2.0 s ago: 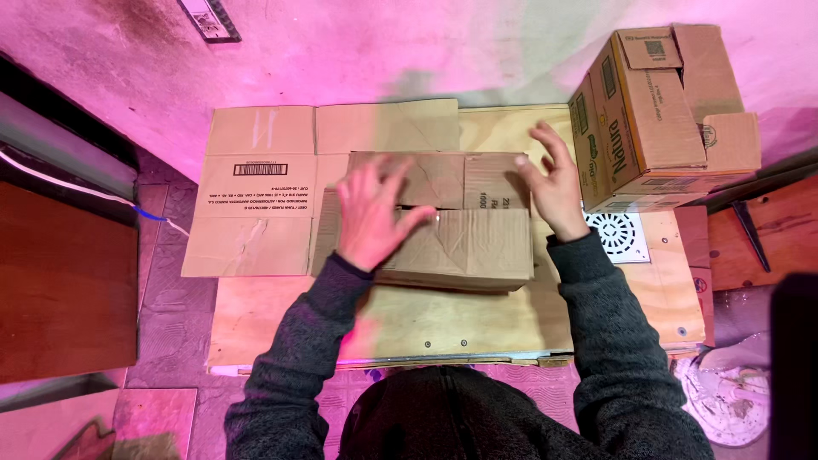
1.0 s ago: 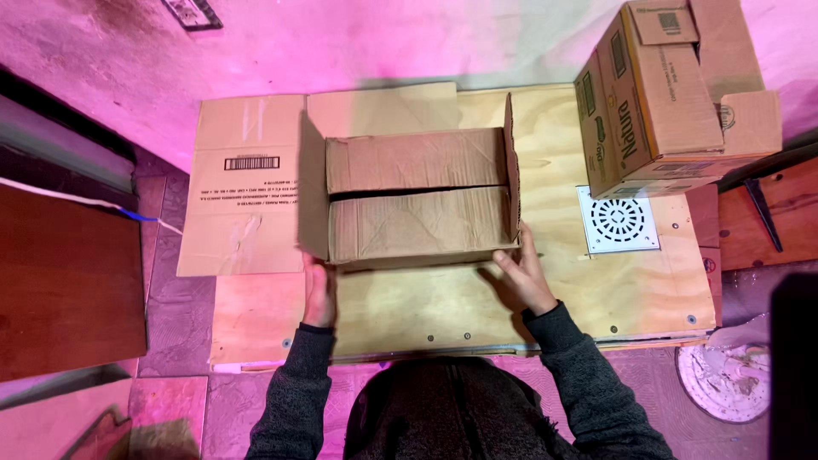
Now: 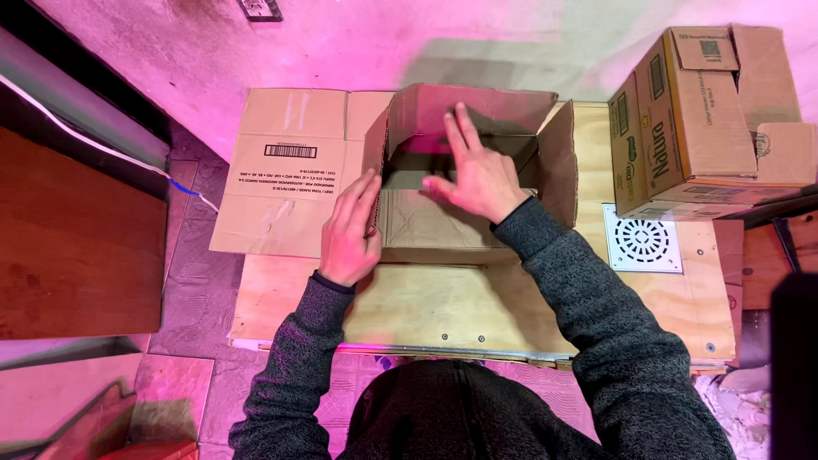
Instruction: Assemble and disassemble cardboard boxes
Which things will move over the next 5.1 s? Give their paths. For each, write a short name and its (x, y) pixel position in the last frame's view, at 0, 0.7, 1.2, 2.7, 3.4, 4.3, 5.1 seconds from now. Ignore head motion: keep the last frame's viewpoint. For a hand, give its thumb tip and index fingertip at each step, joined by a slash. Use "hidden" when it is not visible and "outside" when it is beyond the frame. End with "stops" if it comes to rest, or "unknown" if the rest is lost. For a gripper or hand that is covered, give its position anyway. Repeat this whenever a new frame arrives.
left hand: (366, 228)/(380, 176) (410, 223)/(395, 182) (405, 203)/(388, 160) (442, 196)/(447, 177) (442, 188)/(419, 206) (393, 218)/(400, 171) (410, 249)/(387, 188)
right hand: (425, 184)/(447, 118) (445, 205)/(445, 175) (470, 261)/(470, 262) (555, 197)/(574, 185) (489, 231)/(497, 202) (489, 176)/(505, 128) (530, 185)/(527, 186)

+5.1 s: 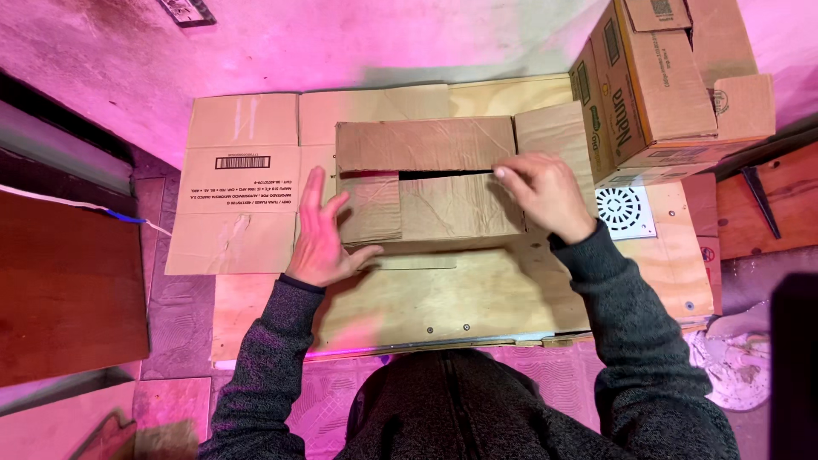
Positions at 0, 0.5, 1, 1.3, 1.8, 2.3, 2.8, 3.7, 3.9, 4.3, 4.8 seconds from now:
small brown cardboard box: (432, 183) (428, 172) (420, 178) (406, 175) (437, 172) (433, 176) (433, 179) (428, 178) (424, 182) (445, 178) (436, 188)
left hand: (382, 250)/(349, 192) (492, 215)/(490, 169) (477, 208)/(483, 189) (494, 249)/(493, 238) (411, 182)/(410, 161) (394, 203)/(343, 155) (391, 162)/(362, 109) (391, 138)/(347, 127) (390, 137)/(345, 127) (371, 148)/(347, 120) (388, 205)/(343, 167)
right hand: (495, 171)/(493, 171) (547, 189)/(545, 160) (486, 178)/(489, 160) (466, 182)/(479, 163) (494, 193)/(524, 151) (455, 186)/(453, 159) (385, 219)/(401, 191) (383, 243)/(365, 232) (397, 270)/(384, 288) (391, 225)/(382, 189) (504, 184)/(510, 172)

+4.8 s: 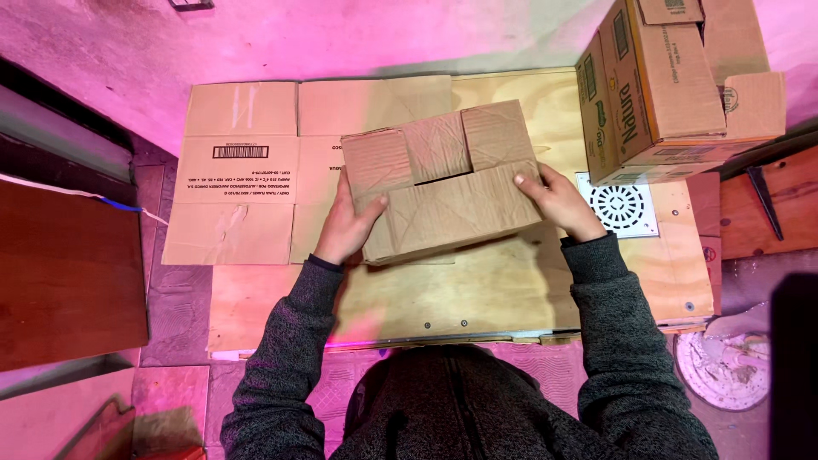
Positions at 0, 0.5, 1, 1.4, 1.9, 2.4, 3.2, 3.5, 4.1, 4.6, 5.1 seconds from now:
small brown cardboard box: (442, 180) (427, 188) (407, 196) (402, 196) (399, 189) (395, 190) (394, 206) (393, 204) (399, 215) (403, 214) (394, 209)
left hand: (393, 197)/(347, 157) (436, 183)/(455, 107) (457, 163)/(494, 118) (425, 120)/(440, 87) (446, 124)/(447, 118) (466, 138)/(459, 134) (335, 205)/(277, 164) (437, 237)/(431, 199) (433, 238)/(410, 229) (431, 229)/(409, 224) (400, 203)/(395, 202)
right hand: (511, 178)/(518, 166) (480, 188)/(500, 143) (466, 183)/(463, 148) (470, 180)/(470, 143) (464, 169)/(463, 143) (482, 155)/(466, 153) (470, 206)/(491, 164) (459, 221)/(443, 213) (418, 219)/(425, 237) (466, 209)/(479, 218) (427, 255)/(415, 190)

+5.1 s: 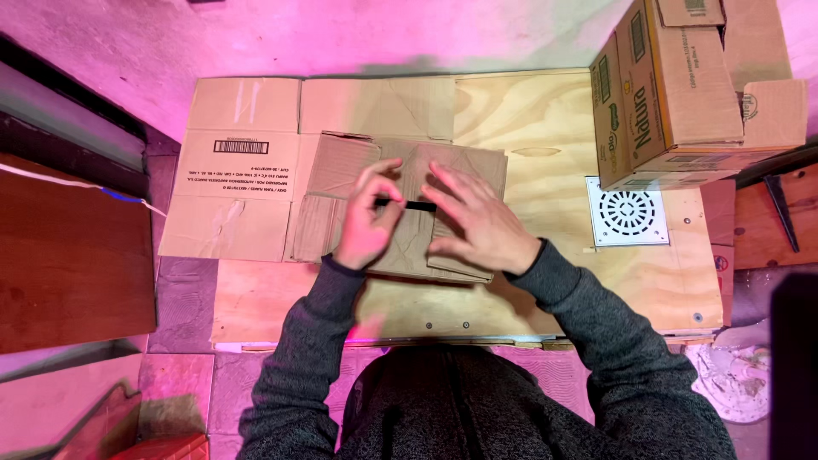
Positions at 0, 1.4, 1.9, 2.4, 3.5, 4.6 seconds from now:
small brown cardboard box: (399, 207) (541, 97) outside (718, 37) stops
Okey cardboard box with red logo: (299, 166) (299, 166) (299, 166) (299, 166) (391, 165) (419, 139)
left hand: (403, 201)/(397, 199) (375, 144)/(367, 93) (773, 52)/(723, 8) (587, 189)/(589, 142) (230, 165)/(201, 153) (198, 171)/(193, 169)
right hand: (428, 254)/(418, 188) (608, 240)/(622, 182) (804, 149)/outside (676, 200)/(742, 180) (527, 176)/(533, 164) (597, 187)/(616, 165)

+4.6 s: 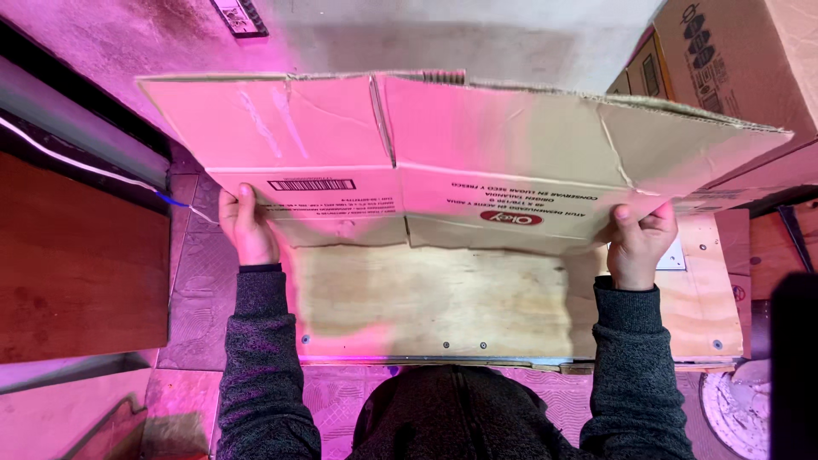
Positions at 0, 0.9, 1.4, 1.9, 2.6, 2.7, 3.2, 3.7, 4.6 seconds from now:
Okey cardboard box with red logo: (447, 164) (441, 144) (438, 168) (443, 190) (430, 220) (423, 206) (413, 189) (487, 239) (411, 173)
left hand: (247, 188)/(241, 186) (231, 192)/(231, 174) (252, 184)/(244, 181) (347, 97)/(341, 66) (363, 174)/(349, 177) (336, 133)/(310, 141) (301, 86)/(279, 39) (322, 192)/(310, 139) (279, 125)/(286, 84)
right hand: (619, 210)/(636, 191) (540, 158)/(634, 90) (454, 157)/(477, 94) (459, 142)/(462, 117) (460, 295)/(458, 288) (488, 289)/(480, 290) (602, 208)/(561, 217) (593, 222)/(568, 229) (573, 220)/(549, 235)

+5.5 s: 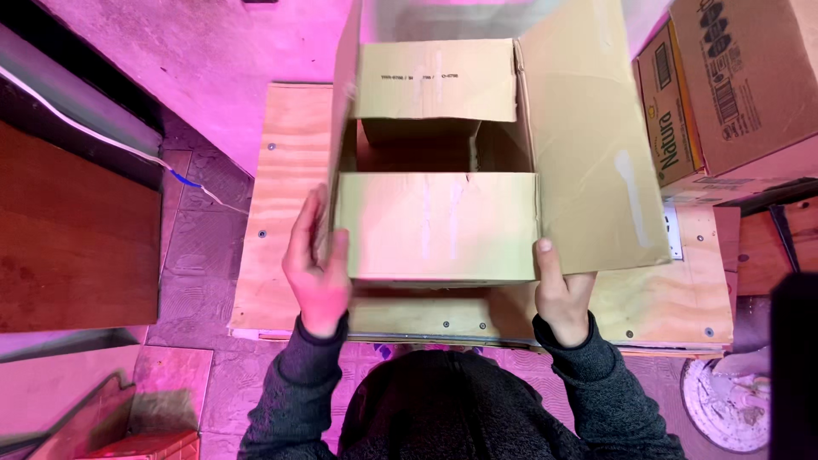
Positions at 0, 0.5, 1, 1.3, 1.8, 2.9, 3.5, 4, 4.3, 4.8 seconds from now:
Okey cardboard box with red logo: (447, 160) (447, 145) (445, 163) (439, 171) (441, 142) (459, 150) (454, 162) (472, 151) (476, 149) (471, 156)
left hand: (346, 237)/(313, 209) (310, 41)/(287, 61) (326, 129)/(310, 87) (395, 196)/(413, 174) (202, 149)/(256, 181) (334, 219)/(341, 159) (420, 260)/(409, 180) (461, 261)/(456, 165) (454, 210)/(450, 140) (442, 180)/(404, 183)
right hand: (540, 248)/(570, 209) (573, 192)/(678, 116) (542, 254)/(580, 246) (536, 277)/(493, 221) (569, 237)/(558, 215) (507, 105)/(527, 43) (476, 147)/(466, 136) (495, 160)/(511, 151) (526, 135)/(528, 154) (722, 76)/(667, 113)

